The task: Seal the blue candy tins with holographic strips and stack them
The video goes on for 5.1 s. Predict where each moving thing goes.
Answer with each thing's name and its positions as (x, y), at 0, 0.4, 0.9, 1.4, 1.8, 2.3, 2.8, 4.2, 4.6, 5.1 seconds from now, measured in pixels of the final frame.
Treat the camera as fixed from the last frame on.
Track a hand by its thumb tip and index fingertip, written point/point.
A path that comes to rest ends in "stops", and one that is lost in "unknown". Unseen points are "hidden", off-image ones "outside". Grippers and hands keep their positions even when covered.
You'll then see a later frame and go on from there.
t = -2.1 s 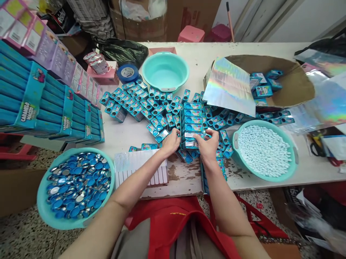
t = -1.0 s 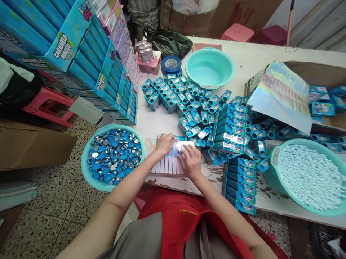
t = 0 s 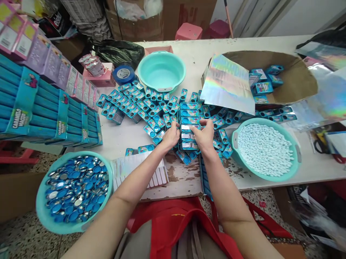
holographic sticker sheet: (141, 171) (141, 171) (140, 175) (140, 173) (140, 173) (140, 173) (138, 175) (137, 175) (134, 175) (140, 173)
holographic strip: hidden hidden hidden (150, 159) (185, 122) (188, 120) (189, 123) stops
holographic strip: hidden hidden hidden hidden hidden hidden hidden hidden (138, 162) (181, 119)
left hand: (178, 130)/(180, 127) (154, 147)/(155, 142) (136, 155)/(139, 158) (151, 158)/(155, 157) (177, 120)/(181, 118) (178, 133)/(183, 125) (128, 163)/(127, 159) (134, 154)/(135, 158) (134, 152)/(136, 146) (175, 118)/(178, 116)
right hand: (193, 126)/(199, 122) (198, 127)/(198, 120) (142, 167)/(140, 158) (154, 157)/(156, 159) (190, 120)/(191, 122) (193, 118)/(198, 116) (139, 158)/(137, 153) (138, 164)/(137, 157) (146, 158)/(148, 160) (188, 117)/(188, 119)

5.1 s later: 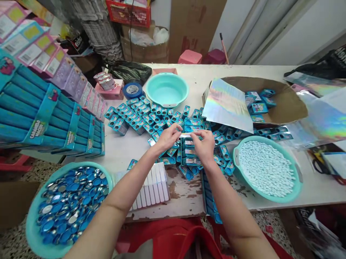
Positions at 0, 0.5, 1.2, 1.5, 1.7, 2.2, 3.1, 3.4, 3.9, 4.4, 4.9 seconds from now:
tray of blue candy tins: (191, 142) (191, 142) (191, 142) (191, 142) (191, 142) (191, 142) (194, 145) (195, 146) (190, 148) (110, 148) (114, 152)
holographic strip: hidden hidden hidden hidden (133, 175) (167, 157) (189, 123) hidden hidden hidden hidden
left hand: (180, 133)/(183, 131) (182, 135)/(185, 130) (134, 169)/(135, 169) (131, 168)/(135, 165) (131, 166)/(135, 164) (166, 158)/(165, 164) (183, 126)/(181, 126) (191, 123)/(182, 116) (188, 135)/(179, 129) unknown
right hand: (193, 132)/(192, 134) (195, 127)/(200, 125) (136, 178)/(133, 170) (136, 179)/(132, 171) (136, 180)/(136, 180) (170, 157)/(170, 159) unknown

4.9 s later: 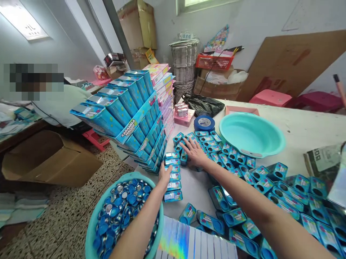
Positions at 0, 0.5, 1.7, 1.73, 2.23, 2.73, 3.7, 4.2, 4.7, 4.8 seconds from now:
tray of blue candy tins: (172, 177) (173, 179) (174, 161) (175, 161) (175, 151) (173, 155) stops
bunch of three blue tins: hidden hidden (195, 135) (201, 135) outside outside outside stops
holographic sticker sheet: (195, 243) (195, 243) (195, 243) (195, 243) (195, 243) outside outside stops
right hand: (187, 163)/(180, 145) (181, 156)/(173, 141) (197, 143)/(191, 123) (203, 146)/(196, 125) outside/(293, 229) outside unknown

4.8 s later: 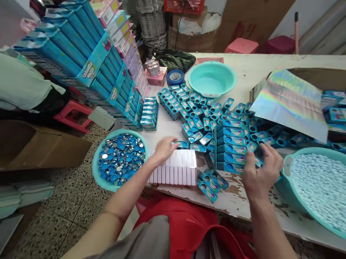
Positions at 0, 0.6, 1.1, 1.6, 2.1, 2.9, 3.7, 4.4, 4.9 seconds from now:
holographic sticker sheet: (173, 167) (171, 178) (172, 173) (172, 169) (174, 165) (175, 162) (174, 165) stops
holographic strip: hidden hidden hidden hidden (171, 158) (230, 166) (235, 167) stops
left hand: (182, 147)/(182, 142) (166, 155)/(167, 153) (167, 152)/(167, 155) (169, 148)/(170, 152) (169, 145)/(170, 147) (223, 163)/(226, 161) (178, 148)/(178, 145) (163, 144)/(163, 149) (165, 144)/(164, 148)
right hand: (240, 149)/(249, 141) (170, 156)/(169, 155) (173, 155)/(172, 157) (176, 158)/(171, 149) (174, 161)/(173, 160) (240, 165)/(239, 167) unknown

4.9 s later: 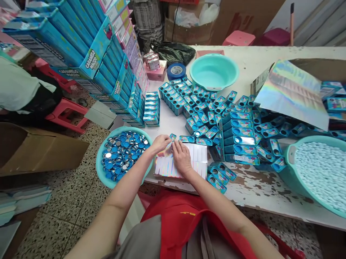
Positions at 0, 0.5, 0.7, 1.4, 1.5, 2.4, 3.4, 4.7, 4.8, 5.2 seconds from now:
holographic strip: hidden (173, 145) (176, 155) (240, 147) (241, 146) (243, 148) stops
holographic strip: hidden hidden hidden hidden hidden (168, 143) (229, 142) (242, 139) stops
left hand: (170, 140)/(170, 144) (169, 140)/(169, 143) (167, 138)/(168, 140) (235, 145)/(235, 141) (235, 145)/(233, 141) (165, 139)/(167, 140) (224, 141)/(223, 143) (162, 138)/(163, 143) (162, 137)/(163, 141) (166, 137)/(165, 141)
right hand: (174, 151)/(171, 143) (174, 149)/(173, 149) (182, 153)/(181, 155) (252, 145)/(251, 149) (250, 145)/(251, 148) (172, 146)/(171, 139) (238, 140)/(237, 142) (165, 150)/(164, 142) (166, 151)/(165, 146) (169, 146)/(169, 136)

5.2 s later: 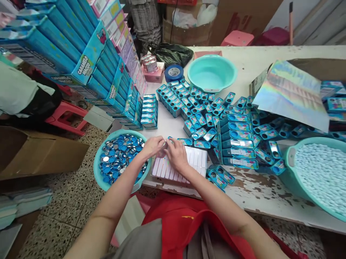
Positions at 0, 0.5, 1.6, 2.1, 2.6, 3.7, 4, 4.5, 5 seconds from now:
holographic strip: (165, 145) (173, 151) (238, 133) stops
holographic strip: hidden hidden hidden hidden (159, 148) (237, 122) (237, 124) (238, 125) (243, 128)
left hand: (163, 140)/(163, 144) (166, 137)/(166, 134) (219, 135)/(217, 133) (158, 143)/(161, 142) (157, 140)/(162, 137) (228, 121)/(232, 118) (224, 125)/(224, 123) (211, 138)/(213, 134) (163, 151)/(163, 152)
right hand: (167, 149)/(167, 139) (178, 149)/(178, 152) (249, 130)/(250, 130) (171, 149)/(168, 143) (160, 152)/(160, 150) (241, 122)/(242, 124) (240, 123)/(248, 121) (242, 122)/(248, 121) (210, 170)/(218, 160)

